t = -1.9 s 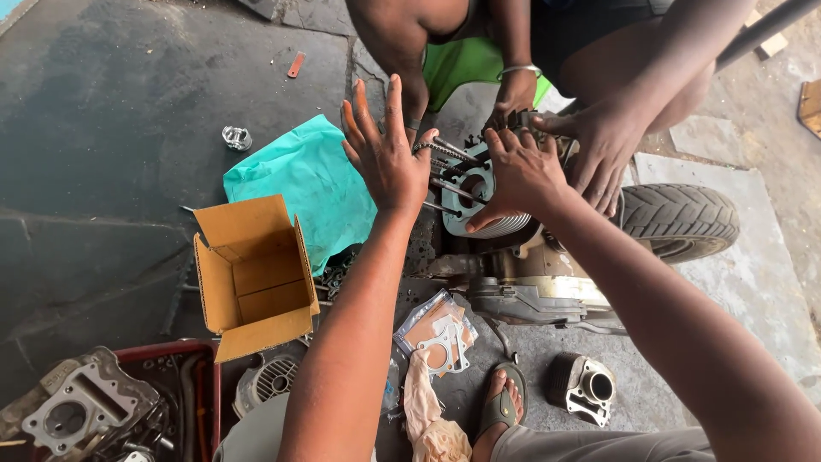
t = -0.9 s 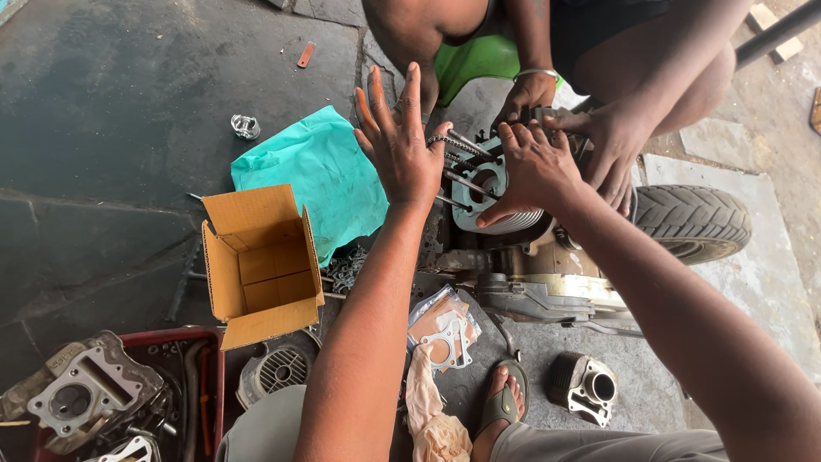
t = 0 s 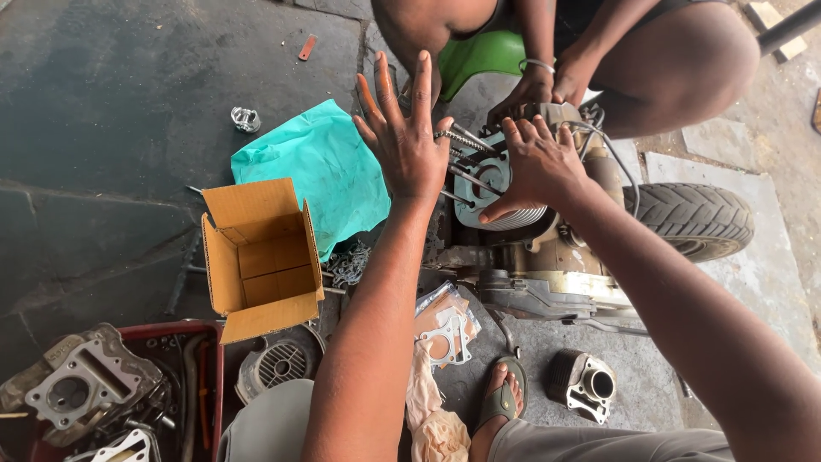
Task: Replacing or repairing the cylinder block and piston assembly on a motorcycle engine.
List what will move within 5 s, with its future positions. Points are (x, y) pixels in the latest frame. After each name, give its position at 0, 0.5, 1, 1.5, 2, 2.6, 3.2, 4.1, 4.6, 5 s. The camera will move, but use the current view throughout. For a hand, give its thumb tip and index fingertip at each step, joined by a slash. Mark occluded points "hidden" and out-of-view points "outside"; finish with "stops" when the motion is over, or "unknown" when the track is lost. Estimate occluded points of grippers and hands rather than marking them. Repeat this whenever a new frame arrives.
peach cloth rag: (435, 415) (435, 415) (435, 415) (435, 415) (435, 415) (435, 415) (435, 415) (435, 415) (435, 415) (445, 455)
left hand: (452, 121)/(427, 57) (441, 115)/(441, 55) (440, 114)/(444, 52) (431, 113)/(438, 50) (442, 126)/(431, 47) (439, 124)/(428, 44) (448, 130)/(423, 39) (446, 138)/(444, 128) (410, 135)/(418, 112) (430, 427)/(421, 423)

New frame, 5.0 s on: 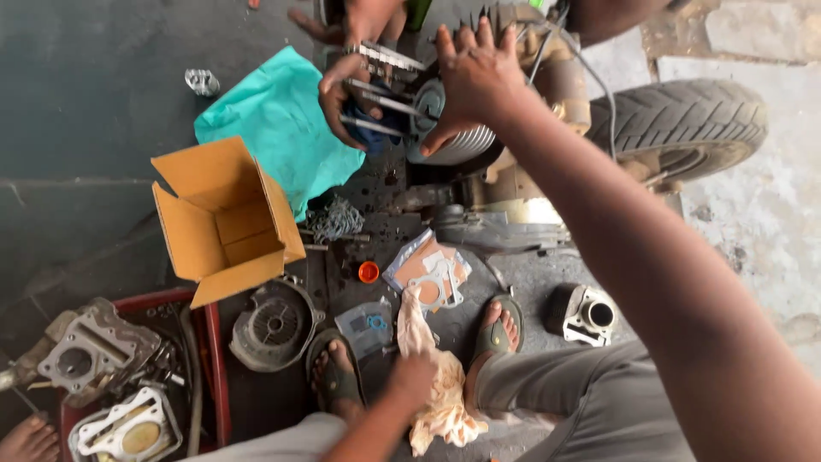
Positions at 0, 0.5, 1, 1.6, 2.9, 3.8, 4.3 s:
peach cloth rag: (440, 391) (474, 370) (430, 245) (389, 182) (380, 148) (298, 175) (332, 146)
left hand: (431, 368)/(423, 366) (460, 348)/(453, 346) (458, 290)/(448, 235) (431, 196)/(425, 173) (440, 177)/(434, 167) (324, 146)/(339, 132) (332, 127)/(320, 118)
right hand: (425, 159)/(443, 26) (437, 162)/(456, 27) (445, 159)/(461, 27) (444, 160)/(459, 27) (453, 171)/(456, 30) stops

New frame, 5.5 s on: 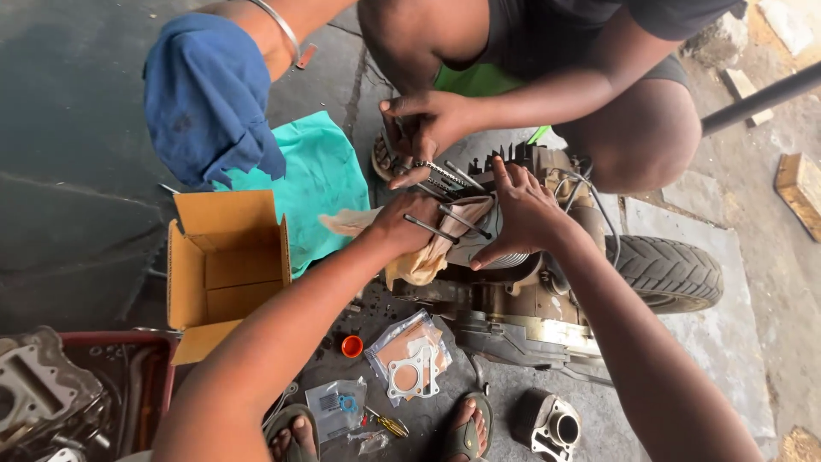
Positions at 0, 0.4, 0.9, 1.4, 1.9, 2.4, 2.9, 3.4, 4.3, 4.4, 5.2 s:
peach cloth rag: (426, 246) (437, 251) (419, 275) (452, 279) (537, 325) (615, 354) (558, 345) (546, 305) stops
metal timing chain: (439, 171) (439, 171) (439, 171) (439, 171) (439, 171) (439, 171) (445, 184) (458, 174) (469, 170) (469, 168) (460, 168)
left hand: (437, 218)/(433, 220) (439, 235)/(441, 222) (423, 279)/(426, 262) (477, 282)/(472, 251) (582, 347)/(598, 302) (599, 380)/(584, 368) (443, 195)/(438, 178) (446, 180)/(453, 159) (463, 156)/(461, 148) (467, 151)/(458, 145) (445, 150)/(425, 122)
right hand: (478, 273)/(503, 156) (479, 270)/(505, 156) (481, 271)/(506, 161) (565, 431)/(576, 358) (610, 374)/(563, 322) (697, 348)/(667, 331) (522, 311)/(569, 214) (484, 280)/(514, 169) (478, 268)/(519, 164) stops

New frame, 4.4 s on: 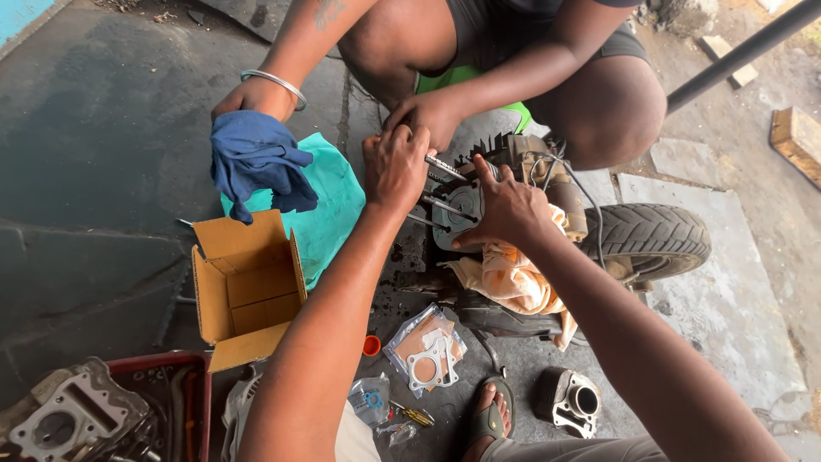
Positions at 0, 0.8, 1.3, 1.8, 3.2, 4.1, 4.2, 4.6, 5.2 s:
left hand: (431, 148)/(422, 143) (411, 149)/(390, 128) (416, 146)/(372, 109) (414, 150)/(378, 104) (412, 148)/(384, 98) stops

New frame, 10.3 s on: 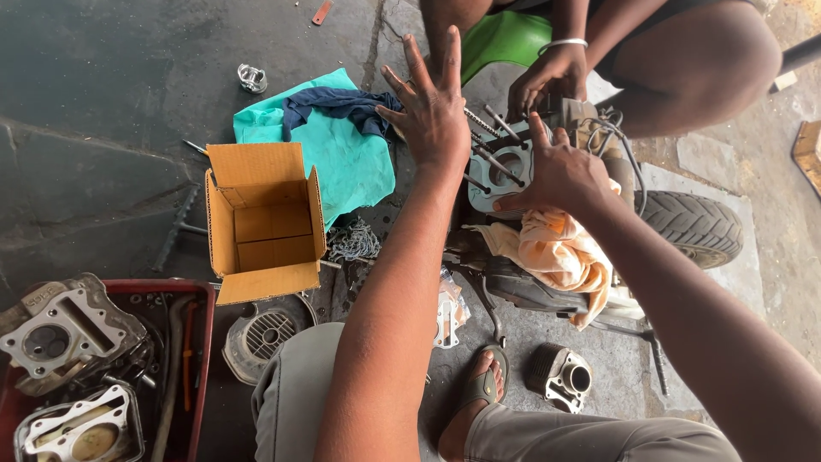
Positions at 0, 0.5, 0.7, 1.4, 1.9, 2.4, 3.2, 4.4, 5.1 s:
left hand: (450, 92)/(452, 29) (458, 93)/(454, 28) (460, 91)/(456, 27) (461, 89)/(456, 25) (453, 87)/(460, 25) (452, 91)/(461, 26) (450, 84)/(464, 23) stops

